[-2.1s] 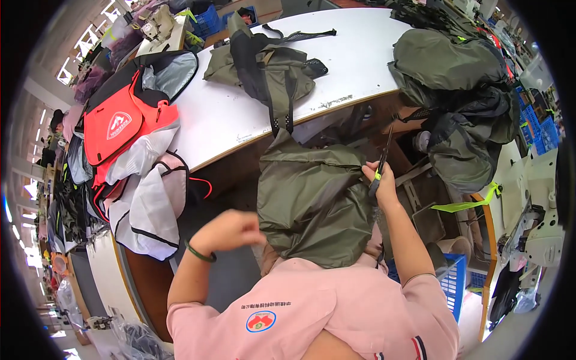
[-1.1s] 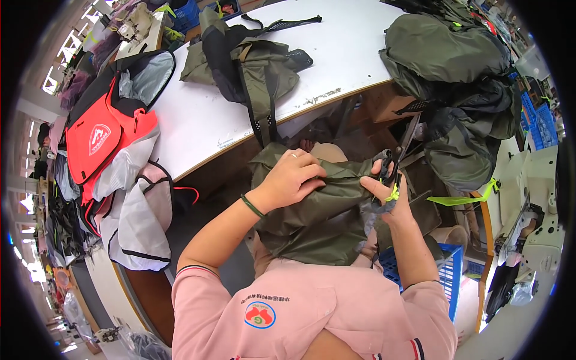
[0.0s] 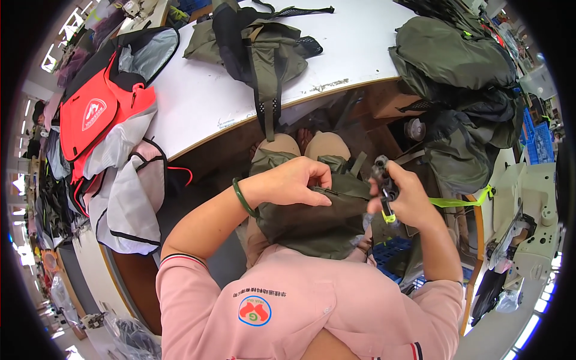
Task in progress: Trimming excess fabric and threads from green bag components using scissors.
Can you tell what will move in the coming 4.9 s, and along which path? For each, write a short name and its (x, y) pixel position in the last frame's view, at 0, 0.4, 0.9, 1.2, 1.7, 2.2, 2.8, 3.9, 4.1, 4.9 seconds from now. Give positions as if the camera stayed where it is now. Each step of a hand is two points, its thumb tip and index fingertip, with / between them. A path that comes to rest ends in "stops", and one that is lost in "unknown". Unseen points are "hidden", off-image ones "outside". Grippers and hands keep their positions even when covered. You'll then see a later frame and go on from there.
scissors with neon-wrapped handle: (383, 182) (376, 194) (373, 197) (380, 198) (406, 206) (400, 219) (397, 227) (385, 205) (385, 205) (374, 202)
olive green bag panel: (313, 207) (313, 210) (312, 211) (315, 202) (316, 192) (317, 193) (318, 192) (318, 202) stops
left hand: (328, 206)/(321, 194) (334, 207)/(325, 196) (332, 208)/(325, 197) (326, 199)/(316, 193) (315, 209)/(305, 210) (309, 214)/(300, 215) (307, 213)/(297, 214) (326, 203)/(318, 204) (326, 204)/(318, 204) (294, 191)/(293, 183)
right hand: (371, 203)/(383, 183) (394, 215)/(404, 188) (394, 215)/(405, 198) (374, 217)/(385, 205) (385, 234)/(407, 208) (402, 244)/(421, 220) (402, 247)/(421, 229) (408, 203)/(420, 193) (407, 202)/(420, 197) (371, 216)/(384, 207)

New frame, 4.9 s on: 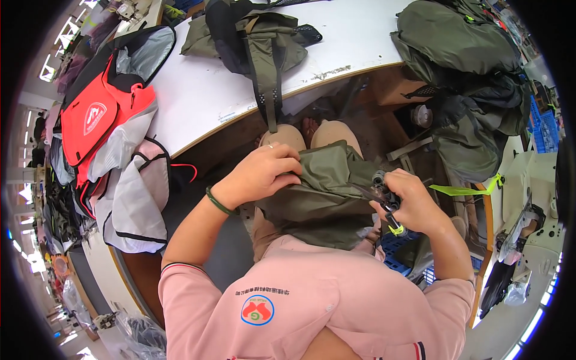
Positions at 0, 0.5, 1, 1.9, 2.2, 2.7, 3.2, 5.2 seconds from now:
scissors with neon-wrapped handle: (380, 192) (385, 197) (372, 204) (371, 206) (394, 193) (373, 157) (369, 188) (492, 336)
olive green bag panel: (320, 193) (324, 196) (324, 197) (323, 197) (328, 197) (313, 203) (324, 196) (463, 286)
olive green bag panel: (254, 43) (254, 43) (254, 43) (254, 43) (254, 43) (254, 43) (254, 43) (244, 24)
left hand: (298, 183)/(296, 174) (293, 196)/(293, 198) (299, 204)/(308, 208) (301, 205)/(307, 211) (306, 202)/(306, 205) (304, 196)/(303, 183) (301, 197)/(301, 202) (213, 0)/outside
right hand: (378, 207)/(391, 196) (385, 208)/(395, 198) (383, 212)/(398, 196) (380, 216)/(398, 200) (376, 218)/(395, 195) (348, 190)/(353, 182) (375, 201)/(394, 180) (495, 329)/(500, 324)

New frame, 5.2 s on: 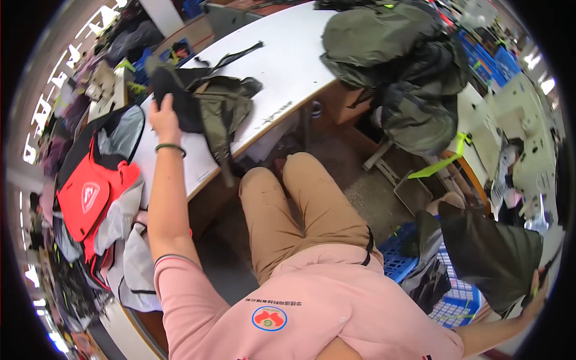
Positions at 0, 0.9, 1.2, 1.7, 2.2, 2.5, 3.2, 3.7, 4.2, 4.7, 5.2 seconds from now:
scissors with neon-wrapped handle: (540, 279) (329, 172) (323, 180) (332, 186) (332, 196) (430, 93) (340, 168) (335, 221) (438, 119) (321, 150) (333, 148)
olive green bag panel: (200, 106) (295, 206) (290, 211) (260, 198) (254, 204) (232, 217) (220, 224) (231, 204) (238, 170) (280, 215) (286, 212)
left hand: (171, 95)/(168, 94) (281, 247)/(284, 235) (258, 205)/(254, 201) (209, 171)/(210, 178) (198, 181)/(203, 179) (202, 191)/(207, 192) (192, 188)/(197, 186) (180, 183)/(186, 170) (164, 182)/(167, 165) (230, 211)/(223, 205) (278, 199)/(277, 195)
right hand: (540, 270)/(543, 263) (327, 185)/(334, 172) (319, 195)/(326, 185) (316, 214)/(318, 180) (331, 206)/(329, 199) (416, 91)/(427, 91) (317, 198)/(324, 176) (309, 237)/(318, 211) (384, 127)/(382, 104) (310, 160)/(320, 152) (318, 161)/(326, 151)

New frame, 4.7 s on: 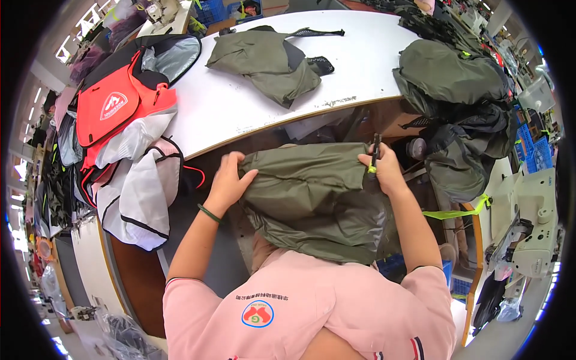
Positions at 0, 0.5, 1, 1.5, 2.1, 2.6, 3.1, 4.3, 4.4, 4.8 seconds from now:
scissors with neon-wrapped handle: (374, 153) (384, 156) (350, 166) (378, 156) (401, 173) (396, 194) (393, 195) (370, 200) (376, 199) (377, 198)
olive green bag panel: (313, 198) (316, 198) (317, 197) (320, 199) (322, 199) (328, 201) (326, 203) (322, 205) stops
left hand: (254, 170)/(248, 161) (310, 179)/(310, 175) (312, 179)/(313, 170) (335, 181)/(333, 179) (339, 189)/(340, 189) (346, 195)/(340, 198) (345, 200)/(343, 200) (321, 200)/(318, 197) stops
right hand: (360, 157)/(371, 154) (365, 161)/(376, 156) (347, 171)/(349, 163) (358, 173)/(366, 164) (382, 191)/(400, 167) (404, 210)/(424, 188) (405, 210)/(424, 192) (361, 217)/(378, 202) (371, 216)/(389, 198) (388, 208)/(402, 189)

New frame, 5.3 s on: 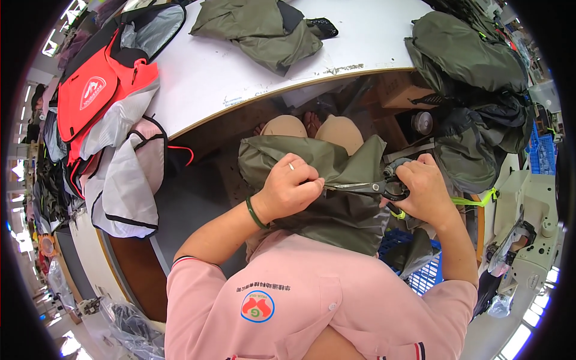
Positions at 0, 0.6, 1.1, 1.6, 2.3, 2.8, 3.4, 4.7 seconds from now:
scissors with neon-wrapped handle: (377, 187) (393, 184) (367, 181) (385, 186) (381, 178) (352, 153) (351, 169) (471, 357)
olive green bag panel: (321, 193) (321, 193) (320, 192) (322, 192) (321, 203) (317, 205) (315, 194) (419, 316)
left hand: (322, 180)/(313, 189) (321, 180)/(319, 183) (290, 178)/(287, 170) (286, 177)/(288, 179) (292, 192)/(303, 185) (292, 188)/(295, 173) (277, 187)/(274, 192) (263, 61)/(262, 53)
right hand: (386, 203)/(406, 183) (377, 203)/(399, 184) (365, 189)/(378, 181) (377, 195)/(387, 186) (375, 187)/(388, 179) (330, 177)/(337, 162) (333, 190)/(351, 166) (471, 351)/(474, 355)

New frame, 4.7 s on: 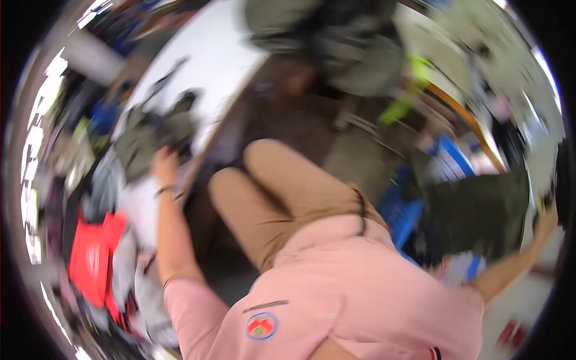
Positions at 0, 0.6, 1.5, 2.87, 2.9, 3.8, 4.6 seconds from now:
scissors with neon-wrapped handle: (549, 200) (256, 124) (209, 78) (284, 133) (283, 118) (265, 162) (302, 145)
olive green bag panel: (148, 139) (164, 156) (63, 174) (245, 224) (246, 222) (243, 224) (252, 231)
left hand: (177, 153)/(173, 148) (149, 169)/(143, 169) unknown
right hand: (544, 195)/(549, 195) (246, 135)/(248, 124) (197, 97)/(202, 92) (276, 173)/(277, 158) (276, 166)/(278, 150) (266, 181)/(264, 160) (327, 153)/(307, 115)

